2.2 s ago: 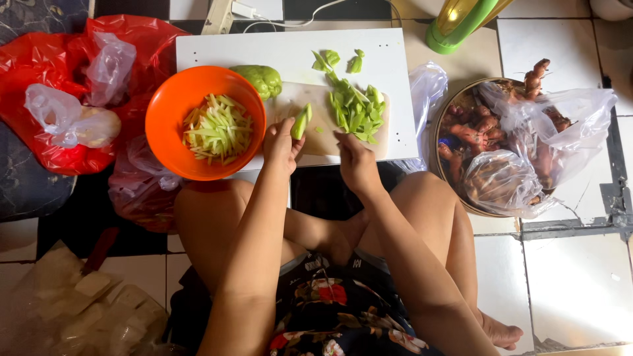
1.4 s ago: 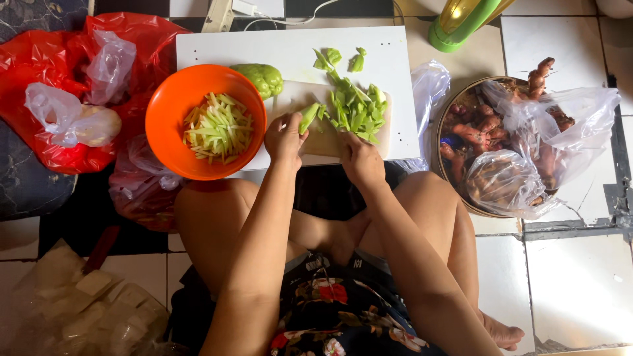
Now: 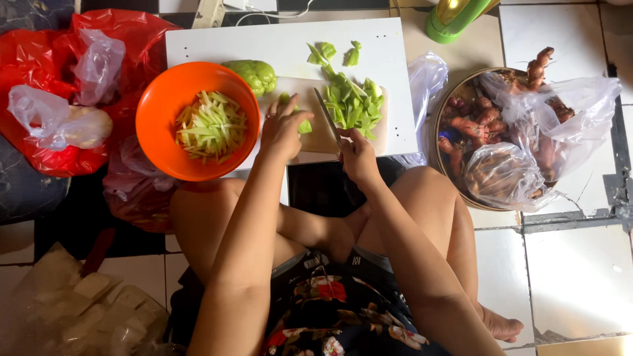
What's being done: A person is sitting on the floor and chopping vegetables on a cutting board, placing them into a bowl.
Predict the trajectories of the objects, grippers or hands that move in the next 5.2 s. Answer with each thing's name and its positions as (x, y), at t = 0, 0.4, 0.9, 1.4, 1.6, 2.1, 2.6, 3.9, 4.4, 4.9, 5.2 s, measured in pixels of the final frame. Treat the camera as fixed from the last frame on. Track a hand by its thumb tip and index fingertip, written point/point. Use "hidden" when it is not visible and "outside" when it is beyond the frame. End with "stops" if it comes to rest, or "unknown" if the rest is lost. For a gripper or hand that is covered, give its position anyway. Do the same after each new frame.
small kitchen knife: (331, 125) (328, 125) (328, 131) (333, 115) (333, 133) (331, 131) (345, 124) (323, 123) (321, 120) (320, 123) (336, 112)
peeled chayote piece: (296, 115) (299, 116) (303, 117) (305, 125) (309, 124) (302, 112) (314, 117) (308, 109) stops
left hand: (296, 136)/(309, 118) (303, 128)/(298, 108) (304, 128)/(304, 111) (305, 117)/(293, 112) (303, 118)/(292, 107) (310, 125)/(295, 101) (302, 127)/(319, 108) (311, 114)/(299, 102) (309, 114)/(301, 102) (308, 116)/(301, 102) (305, 115)/(300, 94)
right hand: (346, 142)/(339, 133) (342, 141)/(333, 131) (342, 148)/(333, 140) (346, 136)/(339, 125) (348, 146)/(339, 138) (346, 148)/(337, 140) (357, 140)/(349, 131) (336, 145)/(328, 132) (334, 141)/(327, 137) (332, 143)/(326, 139) (350, 135)/(341, 128)

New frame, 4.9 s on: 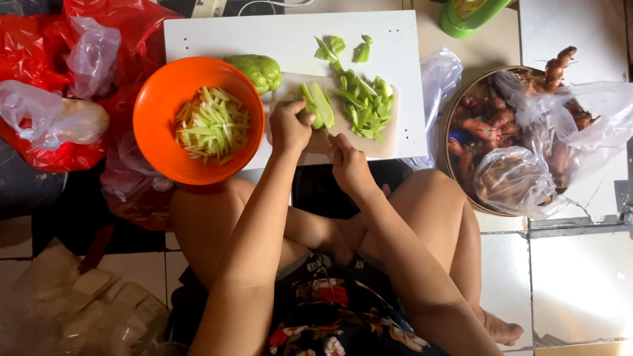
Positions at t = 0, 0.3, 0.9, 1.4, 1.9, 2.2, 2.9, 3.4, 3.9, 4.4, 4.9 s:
small kitchen knife: (324, 126) (342, 115) (355, 127) (379, 120) (386, 124) (414, 114) (325, 113) (318, 114) stops
left hand: (312, 117)/(305, 102) (310, 116)/(305, 93) (313, 113)/(313, 110) (353, 130)/(379, 100) (348, 125)/(395, 99) (340, 113)/(360, 93) (311, 113)/(308, 105) stops
right hand: (337, 147)/(330, 142) (356, 139)/(347, 132) (357, 145)/(353, 136) (389, 134)/(384, 124) (392, 139)/(409, 127) (418, 138)/(424, 131) (337, 139)/(334, 128) (329, 141)/(325, 131) (325, 150)/(322, 132) (330, 138)/(324, 130) (327, 145)/(323, 133)

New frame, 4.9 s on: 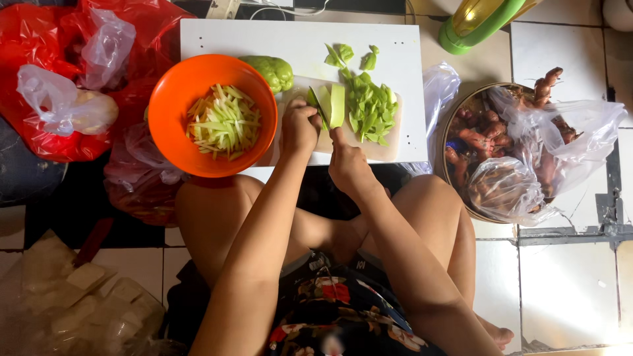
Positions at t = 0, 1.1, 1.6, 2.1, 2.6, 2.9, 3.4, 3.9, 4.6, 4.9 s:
small kitchen knife: (324, 119) (321, 119) (321, 123) (318, 133) (327, 129) (325, 128) (321, 124) (321, 124) (316, 130) (319, 134)
right hand: (334, 147)/(330, 136) (334, 147)/(328, 137) (330, 157)/(326, 138) (328, 158)/(323, 138) (339, 141)/(334, 133) (334, 143)/(329, 135) (331, 148)/(326, 139) (325, 155)/(323, 143) (329, 159)/(321, 139) (330, 149)/(325, 138)

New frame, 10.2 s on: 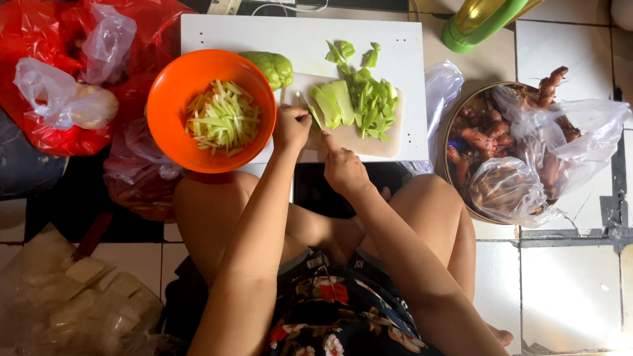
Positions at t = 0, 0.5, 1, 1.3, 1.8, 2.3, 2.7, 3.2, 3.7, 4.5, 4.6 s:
small kitchen knife: (318, 124) (318, 126) (322, 127) (318, 124) (317, 123) (326, 119) (296, 115) (267, 106) (340, 112) (319, 132) (318, 131)
left hand: (308, 116)/(306, 111) (308, 117)/(307, 112) (308, 117)/(307, 112) (308, 116)/(306, 112) (307, 117)/(305, 112) (295, 85)/(317, 89) (229, 84)/(259, 79) (167, 82)/(185, 91) (323, 119)/(321, 105) (311, 128)/(300, 109) (312, 126)/(299, 108)
right hand: (331, 154)/(323, 134) (333, 149)/(324, 137) (334, 145)/(327, 137) (331, 146)/(321, 133) (330, 145)/(322, 131) (345, 138)/(335, 123) (314, 130)/(304, 113) (288, 129)/(279, 122) (346, 138)/(346, 126) (333, 147)/(328, 138) (330, 150)/(325, 141)

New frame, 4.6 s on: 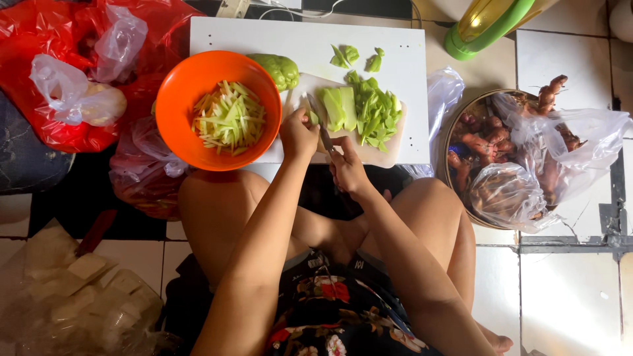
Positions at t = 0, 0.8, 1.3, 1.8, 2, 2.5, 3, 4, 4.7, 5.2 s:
small kitchen knife: (324, 133) (323, 137) (310, 103) (252, 111) (292, 94) (327, 131) (324, 135) (269, 104) (350, 99) (356, 117)
left hand: (317, 128)/(305, 110) (318, 127)/(308, 113) (305, 98)/(293, 83) (225, 103)/(214, 94) (244, 96)/(231, 81) (312, 128)/(312, 119) (315, 130)/(312, 120) (246, 98)/(240, 88) (307, 92)/(305, 80) (345, 117)/(331, 94)
right hand: (335, 151)/(330, 143) (335, 151)/(328, 143) (327, 131)/(315, 122) (273, 131)/(263, 123) (306, 121)/(297, 112) (338, 151)/(336, 146) (336, 153)/(332, 150) (284, 127)/(279, 122) (355, 118)/(352, 115) (365, 140)/(361, 136)

